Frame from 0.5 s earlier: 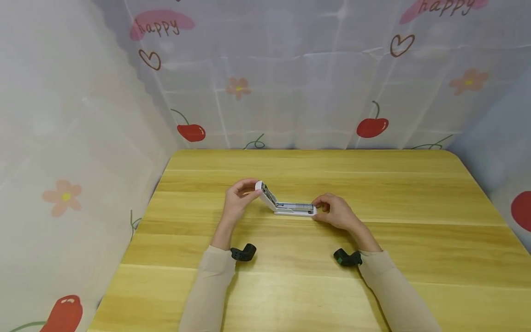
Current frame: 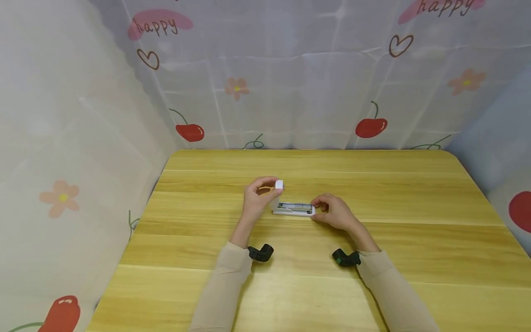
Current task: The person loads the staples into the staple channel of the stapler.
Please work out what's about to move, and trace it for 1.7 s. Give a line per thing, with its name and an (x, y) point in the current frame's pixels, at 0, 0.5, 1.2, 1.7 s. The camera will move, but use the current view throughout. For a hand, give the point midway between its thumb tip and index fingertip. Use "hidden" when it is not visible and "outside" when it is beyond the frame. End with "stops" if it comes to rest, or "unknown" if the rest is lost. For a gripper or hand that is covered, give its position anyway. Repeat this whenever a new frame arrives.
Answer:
left hand: (282, 185) (304, 191) (316, 201) (317, 203)

